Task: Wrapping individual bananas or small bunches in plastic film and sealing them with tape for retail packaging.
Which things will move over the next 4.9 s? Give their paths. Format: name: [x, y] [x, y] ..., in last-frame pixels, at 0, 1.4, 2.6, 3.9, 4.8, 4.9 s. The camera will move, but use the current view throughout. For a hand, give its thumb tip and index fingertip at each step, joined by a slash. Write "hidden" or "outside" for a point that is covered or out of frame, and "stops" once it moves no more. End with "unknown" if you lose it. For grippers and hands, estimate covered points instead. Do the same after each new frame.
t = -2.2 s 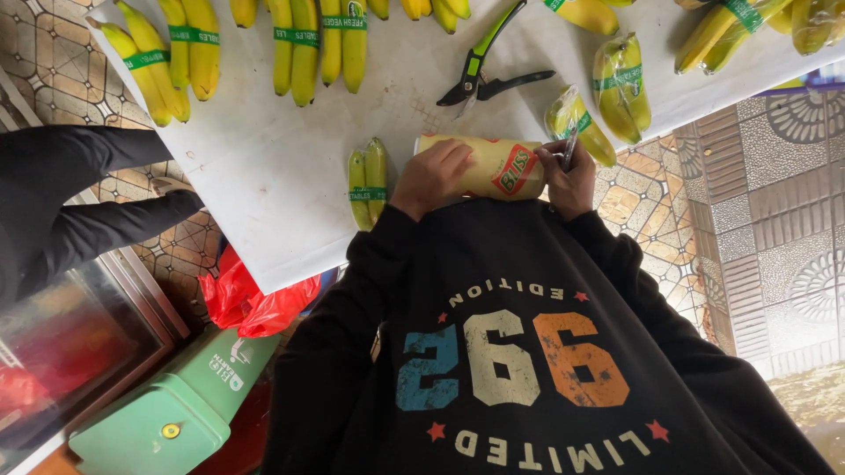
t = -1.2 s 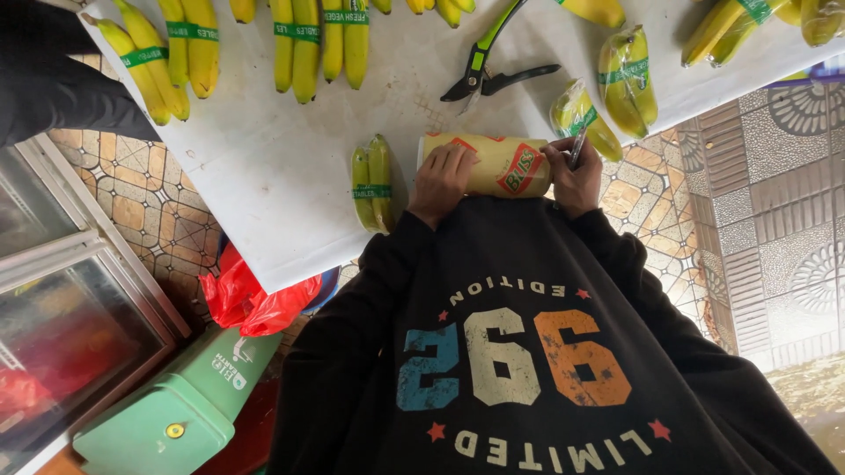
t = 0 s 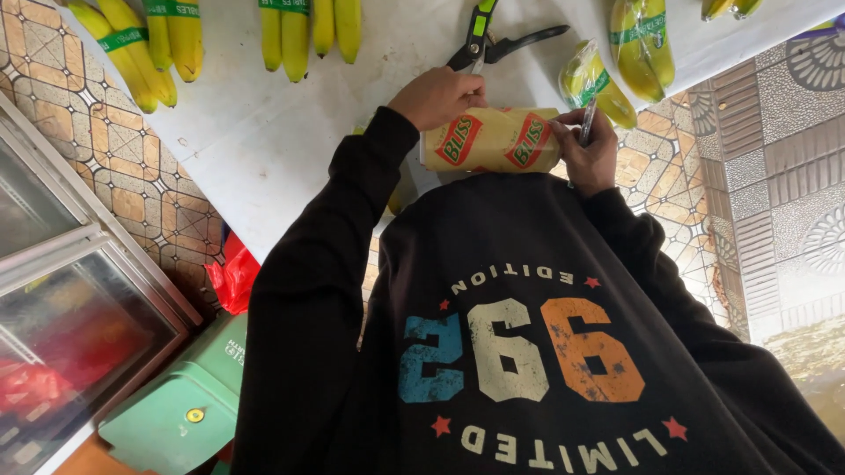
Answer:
green and clear utility knife: [588, 124] [509, 175] [549, 202] [600, 195] [572, 197] [578, 197]
right hand: [555, 123]/[562, 126] [451, 146]/[428, 131] [507, 156]/[494, 128] [583, 165]/[578, 139] [525, 142]/[517, 121] [538, 149]/[532, 127]

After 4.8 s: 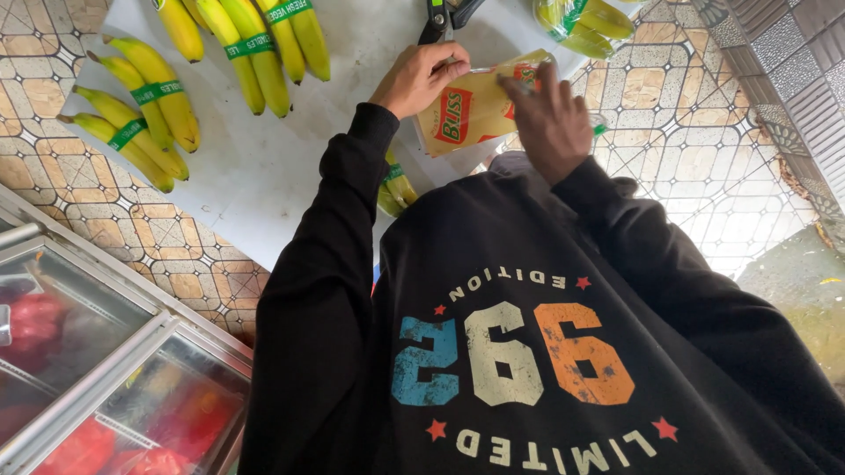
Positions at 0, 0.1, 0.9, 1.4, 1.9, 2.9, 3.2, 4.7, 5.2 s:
green and clear utility knife: [591, 127] [598, 124] [598, 114] [498, 139] [459, 170] [453, 159] [466, 138] [454, 149] [435, 187]
right hand: [523, 89]/[508, 71] [539, 91]/[525, 71] [525, 83]/[512, 65] [499, 109]/[492, 92] [459, 142]/[445, 123] [447, 132]/[443, 106] [464, 114]/[466, 87] [453, 124]/[453, 98] [427, 173]/[415, 137]

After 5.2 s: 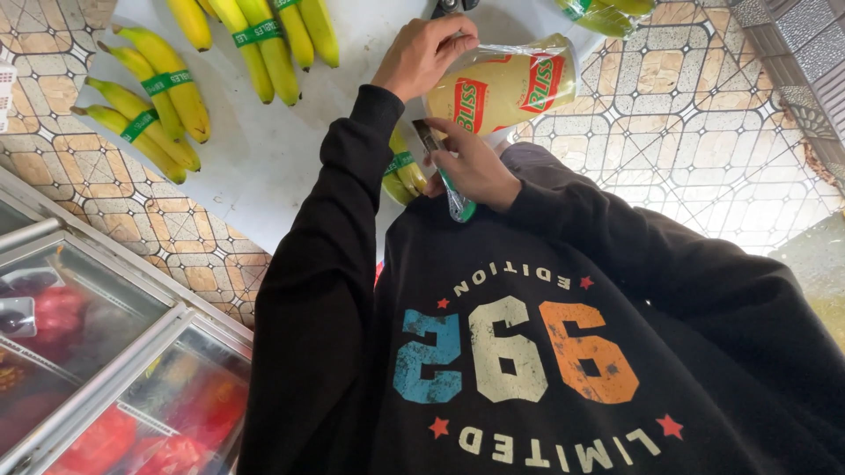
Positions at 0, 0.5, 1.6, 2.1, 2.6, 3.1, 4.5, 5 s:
yellow Bliss cling film roll: [502, 87] [503, 84] [497, 77] [493, 69] [491, 77] [478, 83] [431, 117] [431, 117]
green and clear utility knife: [445, 172] [447, 150] hidden [691, 25] [649, 11] hidden [358, 112] [358, 112]
small banana bunch with green tape: [403, 166] [403, 166] [403, 166] [403, 166] [403, 166] [403, 166] [392, 225] [392, 249]
left hand: [475, 43]/[469, 43] [474, 40]/[468, 40] [473, 30]/[467, 31] [473, 23]/[467, 25] [466, 27]/[457, 32] [390, 65]/[392, 72] [299, 245]/[315, 242] [296, 256]/[316, 249]
right hand: [437, 157]/[425, 121] [443, 133]/[432, 98] [536, 104]/[499, 79] [623, 11]/[583, 7] [566, 30]/[538, 32] [529, 29]/[490, 12] [382, 207]/[351, 203] [401, 289]/[356, 233]

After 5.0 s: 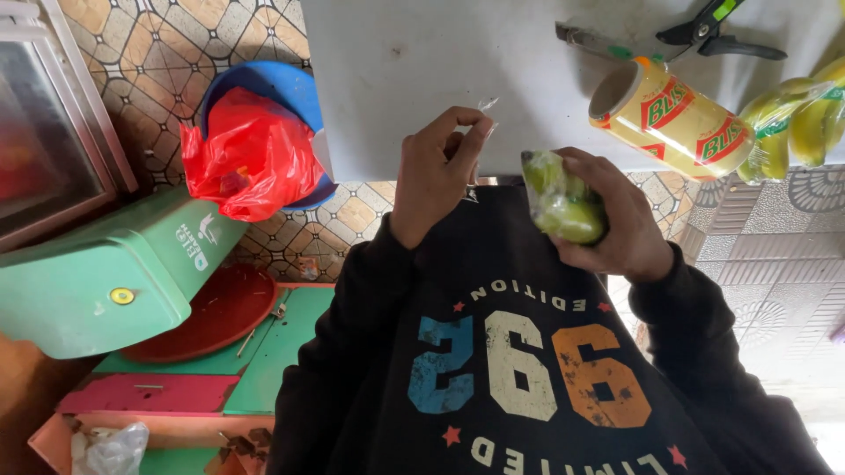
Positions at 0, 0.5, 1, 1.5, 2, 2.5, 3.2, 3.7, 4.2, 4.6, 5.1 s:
small banana bunch with green tape: [564, 198] [558, 179] [545, 175] [543, 176] [574, 176] [596, 163] [610, 155] [595, 155] [586, 156] [577, 159] [554, 163]
left hand: [484, 123]/[492, 132] [496, 116]/[506, 124] [501, 122]/[512, 129] [497, 124]/[501, 131] [494, 102]/[497, 124] [504, 123]/[509, 131] [514, 129]/[513, 137] [522, 124]/[522, 127] [510, 133]/[512, 140] [478, 131]/[499, 141] [507, 176]/[511, 139]
right hand: [548, 242]/[569, 158] [533, 217]/[551, 160] [519, 205]/[542, 155] [516, 216]/[541, 167] [525, 194]/[548, 173] [540, 183]/[570, 158] [548, 177]/[597, 153] [538, 168]/[569, 154] [550, 163]/[539, 152] [543, 174]/[539, 150] [521, 198]/[579, 145]

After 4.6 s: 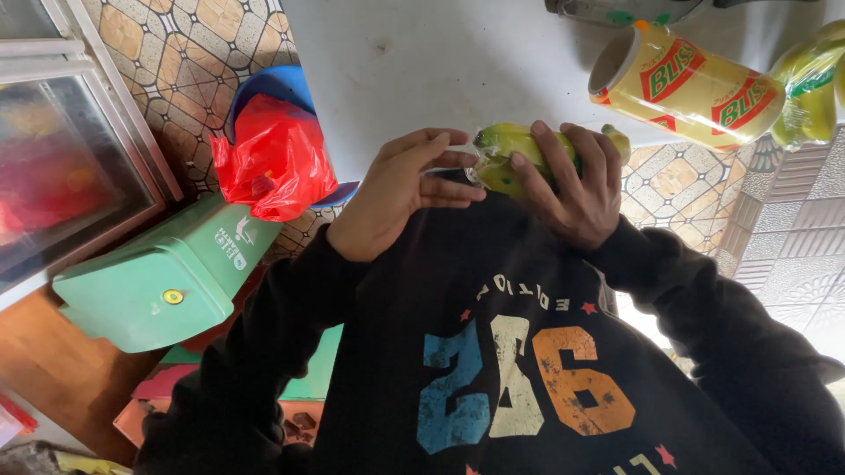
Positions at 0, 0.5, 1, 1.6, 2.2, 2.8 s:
small banana bunch with green tape: [545, 157] [522, 163] [508, 168] [448, 283] [448, 322] [435, 331]
left hand: [444, 136]/[471, 142] [480, 178]/[483, 139] [515, 192]/[534, 137] [431, 274]/[477, 301] [435, 330]/[473, 342] [418, 339]/[468, 352]
right hand: [517, 173]/[505, 151] [489, 201]/[542, 144] [473, 210]/[518, 147] [513, 251]/[472, 238] [493, 265]/[480, 275] [528, 271]/[522, 272]

